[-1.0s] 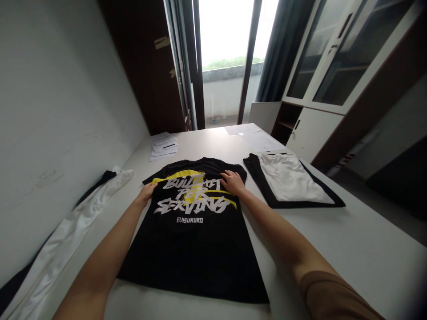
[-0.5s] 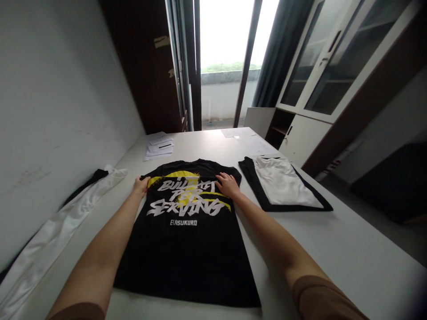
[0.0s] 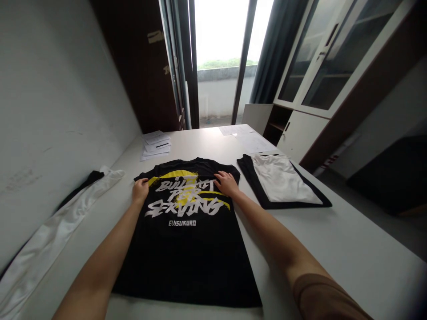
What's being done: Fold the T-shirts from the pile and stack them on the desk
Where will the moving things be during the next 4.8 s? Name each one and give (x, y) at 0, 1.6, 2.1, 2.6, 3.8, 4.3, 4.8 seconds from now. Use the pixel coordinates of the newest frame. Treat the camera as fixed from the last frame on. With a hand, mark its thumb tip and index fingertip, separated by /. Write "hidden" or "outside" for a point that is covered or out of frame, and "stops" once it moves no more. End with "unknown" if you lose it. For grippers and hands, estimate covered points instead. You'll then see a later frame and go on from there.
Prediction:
black T-shirt with white and yellow print: (187, 219) (185, 225) (181, 229) (168, 228) (169, 230) (168, 228) (168, 225)
left hand: (150, 184)/(149, 181) (251, 312)/(249, 270) (233, 289)/(235, 282) (189, 276)/(190, 273) (142, 223)/(134, 227) (139, 229)/(137, 233) (140, 227)/(139, 225)
right hand: (214, 180)/(215, 174) (229, 167)/(230, 169) (218, 158)/(220, 159) (185, 158)/(187, 160) (158, 192)/(157, 187) (140, 185)/(147, 177) (136, 182)/(140, 179)

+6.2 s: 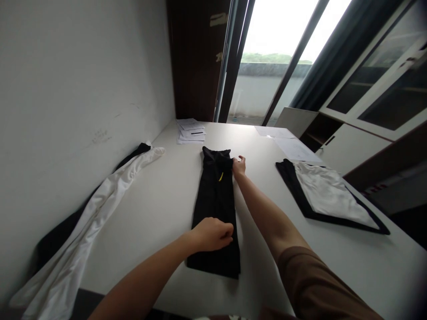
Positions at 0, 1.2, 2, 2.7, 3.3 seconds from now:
black T-shirt with white and yellow print: (216, 203) (217, 203) (218, 202) (219, 191) (221, 188)
left hand: (230, 240)/(226, 238) (242, 281)/(246, 255) (230, 251)/(233, 248) (206, 228)/(213, 230) (212, 203)/(214, 201)
right hand: (235, 158)/(237, 156) (213, 170)/(210, 165) (227, 200)/(220, 191) (227, 195)/(220, 185) (212, 214)/(211, 211)

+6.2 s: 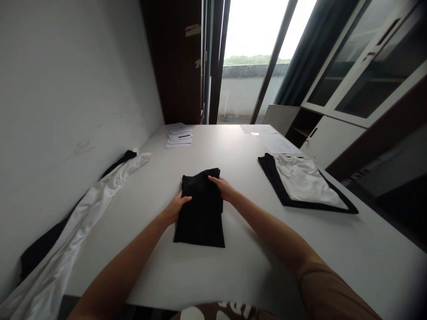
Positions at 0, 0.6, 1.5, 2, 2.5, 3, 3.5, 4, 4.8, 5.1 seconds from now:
left hand: (192, 198)/(194, 190) (191, 196)/(186, 178) (201, 214)/(207, 205) (225, 259)/(233, 232) (228, 272)/(237, 238) (228, 273)/(237, 241) (228, 276)/(238, 248) (213, 222)/(218, 214) (190, 196)/(186, 186) (189, 196)/(186, 187)
right hand: (208, 177)/(207, 178) (211, 183)/(204, 178) (214, 180)/(210, 175) (201, 190)/(196, 181) (190, 198)/(187, 185) (187, 196)/(184, 183) (185, 200)/(181, 188) (208, 182)/(205, 176) (206, 191)/(212, 188) (206, 195)/(206, 180)

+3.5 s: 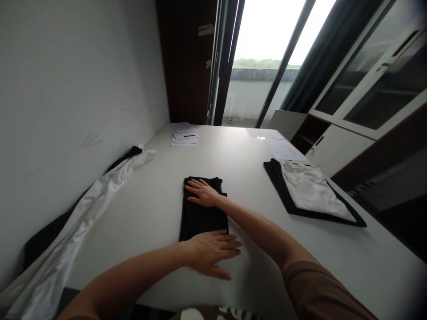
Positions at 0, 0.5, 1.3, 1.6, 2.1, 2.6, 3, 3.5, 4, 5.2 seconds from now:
black T-shirt with white and yellow print: (204, 213) (205, 212) (207, 215) (207, 216) (206, 215) (215, 219) (236, 218) (295, 207) (346, 180) (324, 189)
white T-shirt: (92, 206) (92, 206) (92, 206) (92, 206) (92, 206) (92, 206) (92, 206) (92, 206) (92, 206) (106, 201)
left hand: (232, 281)/(243, 253) (217, 225)/(223, 217) (194, 197)/(190, 186) (193, 197)/(191, 187) (193, 197)/(191, 187) (190, 185)/(188, 180) (201, 184)/(206, 184) (250, 179)/(254, 176) (258, 170)/(264, 167) (125, 184)/(122, 186)
right hand: (189, 200)/(185, 187) (213, 184)/(210, 177) (211, 192)/(217, 189) (211, 197)/(211, 181) (210, 194)/(205, 187) (212, 194)/(205, 183) (235, 195)/(228, 179) (298, 186)/(288, 175) (365, 154)/(339, 146) (284, 173)/(283, 171)

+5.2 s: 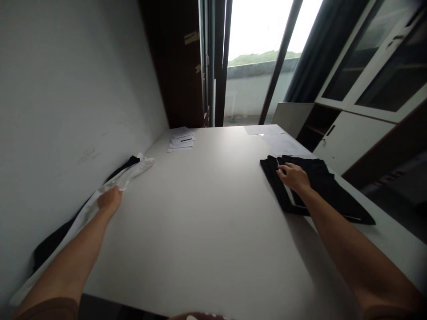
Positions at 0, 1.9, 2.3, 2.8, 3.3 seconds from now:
white T-shirt: (93, 210) (198, 223) (201, 236) (199, 238) (190, 244)
left hand: (123, 193)/(120, 194) (200, 188)/(195, 176) (210, 196)/(213, 184) (208, 188)/(203, 180) (191, 180)/(203, 180)
right hand: (278, 171)/(278, 168) (221, 191)/(224, 191) (224, 181)/(222, 181) (210, 187)/(206, 185) (207, 180)/(206, 178)

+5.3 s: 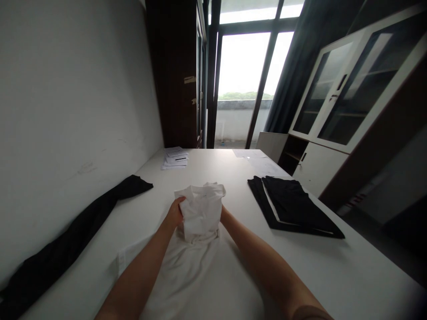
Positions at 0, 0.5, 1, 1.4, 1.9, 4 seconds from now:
white T-shirt: (193, 247) (190, 245) (186, 244) (185, 246) (185, 246) hidden
left hand: (185, 198)/(188, 196) (173, 192)/(176, 191) (166, 192)/(163, 190) (165, 194)/(161, 195) (170, 196)/(170, 194) unknown

